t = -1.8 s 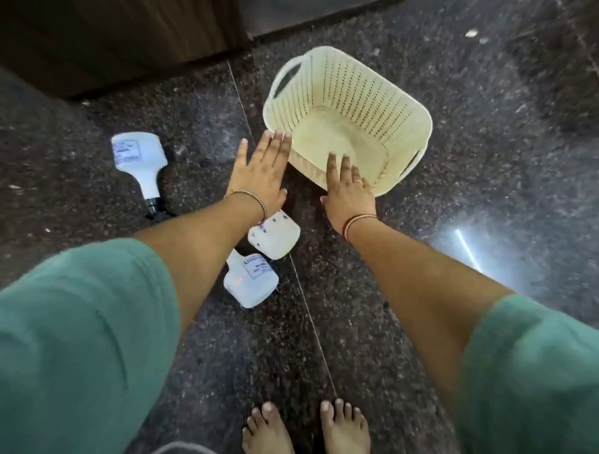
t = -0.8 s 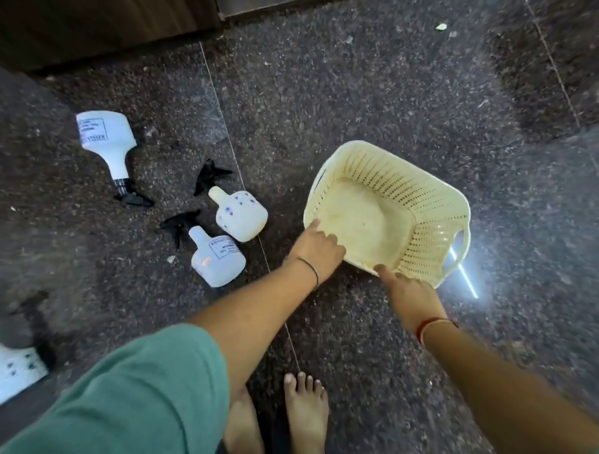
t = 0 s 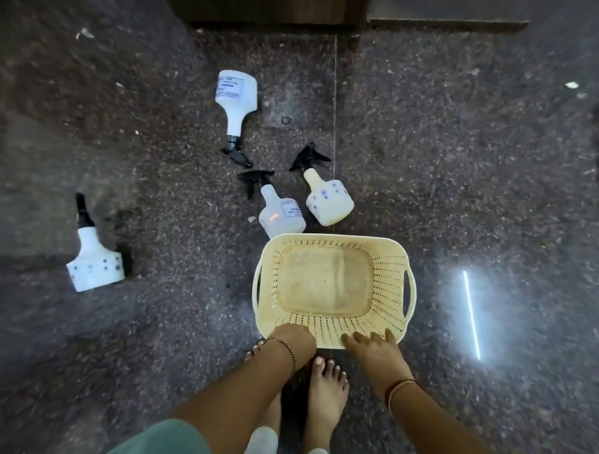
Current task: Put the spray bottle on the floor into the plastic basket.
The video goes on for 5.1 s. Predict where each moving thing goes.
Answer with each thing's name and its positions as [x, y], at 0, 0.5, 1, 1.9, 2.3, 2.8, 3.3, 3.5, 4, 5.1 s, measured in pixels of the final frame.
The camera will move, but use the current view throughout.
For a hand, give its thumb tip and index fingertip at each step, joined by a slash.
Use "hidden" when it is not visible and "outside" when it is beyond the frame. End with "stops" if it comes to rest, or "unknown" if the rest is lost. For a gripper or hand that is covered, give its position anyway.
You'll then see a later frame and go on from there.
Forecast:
cream plastic basket: [332, 288] [278, 280] [286, 293] stops
white spray bottle with blue label: [280, 213] [280, 213] [280, 213] [280, 211] [278, 215] [236, 218] [245, 327] [246, 320] [250, 312] [255, 313]
white spray bottle with blue dots: [328, 199] [328, 199] [328, 199] [326, 205] [338, 195] [297, 190] [244, 286] [249, 274] [256, 270] [249, 272]
left hand: [300, 338]/[300, 335] [258, 338]/[259, 334] [270, 265]/[265, 251] [296, 200]/[264, 178] [279, 186]/[263, 188] [231, 197]/[209, 190] [240, 329]/[229, 310] [244, 327]/[237, 308] [250, 318]/[249, 303] [254, 320]/[241, 309]
right hand: [361, 351]/[347, 333] [323, 333]/[310, 323] [279, 267]/[278, 241] [314, 182]/[320, 171] [327, 175]/[336, 165] [285, 178]/[297, 158] [243, 295]/[237, 271] [249, 285]/[244, 267] [253, 281]/[251, 265] [257, 281]/[239, 264]

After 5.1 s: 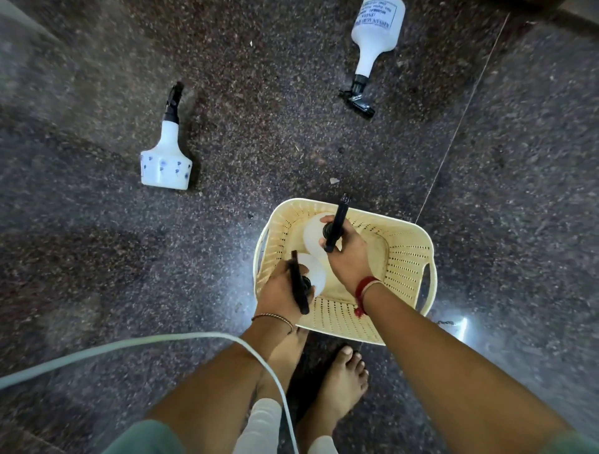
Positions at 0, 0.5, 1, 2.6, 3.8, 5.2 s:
white spray bottle with blue label: [376, 28] [376, 28] [376, 28] [383, 35] [443, 290] [379, 250]
white spray bottle with blue dots: [166, 164] [166, 164] [166, 164] [165, 154] [398, 331] [349, 288]
left hand: [309, 284]/[299, 268] [296, 288]/[308, 275] [260, 272]/[283, 258] [204, 125]/[194, 108] [438, 344]/[458, 312] [364, 300]/[365, 282]
right hand: [329, 246]/[321, 221] [325, 246]/[317, 221] [347, 256]/[362, 226] [349, 82]/[342, 70] [459, 291]/[485, 272] [379, 260]/[382, 246]

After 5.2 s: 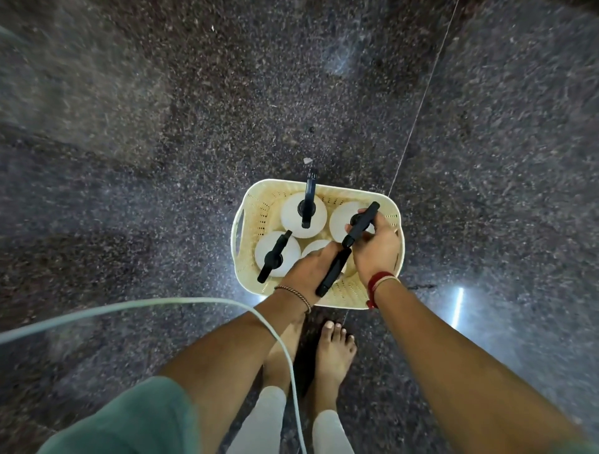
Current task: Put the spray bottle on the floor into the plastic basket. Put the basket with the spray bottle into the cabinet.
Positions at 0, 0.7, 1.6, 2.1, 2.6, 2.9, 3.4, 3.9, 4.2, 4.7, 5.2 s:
cream plastic basket: [316, 243] [316, 243] [316, 243] [316, 243] [314, 244] [313, 243] [313, 245] [359, 239] [539, 152] outside outside
white spray bottle with blue dots: [323, 259] [328, 267] [338, 266] stops
left hand: [339, 269]/[339, 253] [299, 291]/[321, 266] [314, 213]/[296, 191] [316, 206]/[297, 177] [257, 238]/[252, 238] [245, 236]/[246, 237] [244, 238]/[242, 237] [260, 205]/[256, 205] [336, 41]/[349, 49] outside outside
right hand: [351, 231]/[352, 217] [366, 245]/[386, 213] [347, 232]/[356, 221] [366, 219]/[386, 218] [368, 260]/[374, 251] [379, 270]/[370, 258] [380, 272]/[375, 260] [451, 288]/[438, 269] outside outside outside

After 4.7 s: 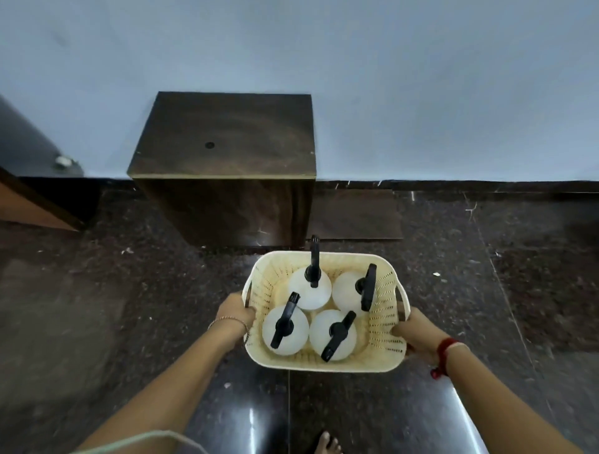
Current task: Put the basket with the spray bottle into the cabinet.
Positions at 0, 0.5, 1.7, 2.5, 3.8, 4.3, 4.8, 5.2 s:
cream plastic basket: [325, 311] [329, 262] [361, 258] [395, 279] [297, 272] [252, 250] [250, 238] [241, 219]
dark wooden cabinet door: [234, 212] [234, 212] [234, 212] [224, 207] [146, 287] [113, 280] [130, 220] [130, 220]
left hand: [250, 310]/[256, 305] [268, 270]/[271, 269] [310, 247]/[305, 260] [321, 201]/[320, 189] [243, 322]/[231, 310] [265, 351]/[258, 352] [174, 253]/[170, 261] [200, 234]/[198, 235]
right hand: [394, 334]/[377, 319] [384, 284]/[370, 271] [408, 282]/[399, 270] [440, 312]/[436, 299] [344, 288]/[336, 278] [297, 264]/[292, 256] [295, 248]/[289, 241] [284, 231]/[280, 224]

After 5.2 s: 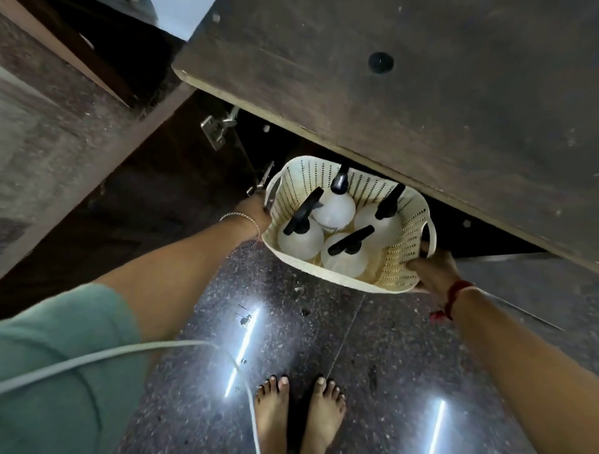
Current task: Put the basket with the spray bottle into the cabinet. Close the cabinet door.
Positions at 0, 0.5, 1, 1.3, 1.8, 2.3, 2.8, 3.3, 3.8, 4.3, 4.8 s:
cream plastic basket: [348, 225] [356, 191] [361, 178] [365, 168] [367, 164] [351, 180] stops
dark wooden cabinet door: [112, 197] [112, 197] [112, 197] [112, 197] [112, 197] [112, 197] [112, 197] [112, 197] [40, 267] [168, 291] [297, 230]
left hand: [272, 207]/[270, 203] [290, 165]/[289, 157] [298, 151]/[300, 145] [305, 141]/[306, 139] [305, 133]/[301, 124] [269, 216]/[264, 176] [98, 297]/[73, 232] [26, 305]/outside [25, 326]/outside [183, 408]/[132, 335] [415, 337]/[328, 260]
right hand: [404, 266]/[404, 250] [396, 226]/[394, 215] [405, 205]/[402, 193] [411, 194]/[406, 184] [412, 173]/[422, 174] [295, 222]/[306, 180] [94, 276]/[40, 207] outside [5, 311]/[21, 238] [133, 349]/[162, 314] [352, 297]/[336, 241]

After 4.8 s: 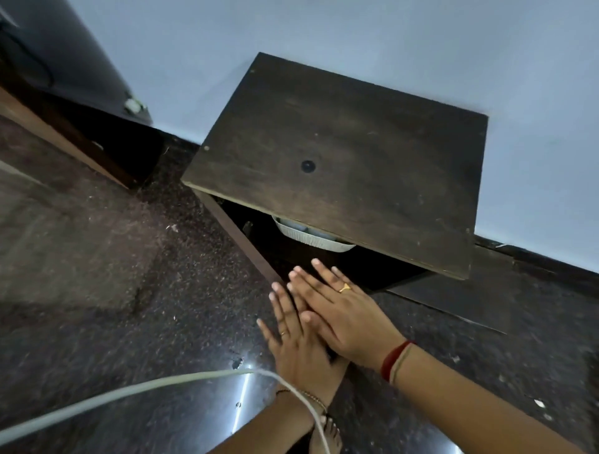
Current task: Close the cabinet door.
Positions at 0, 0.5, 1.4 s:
dark wooden cabinet door: [267, 271] [280, 257] [294, 242]
left hand: [350, 333]/[289, 288] [361, 289]/[374, 248] [341, 220]/[338, 166]
right hand: [304, 310]/[293, 275] [394, 318]/[363, 286] [350, 232]/[380, 184]

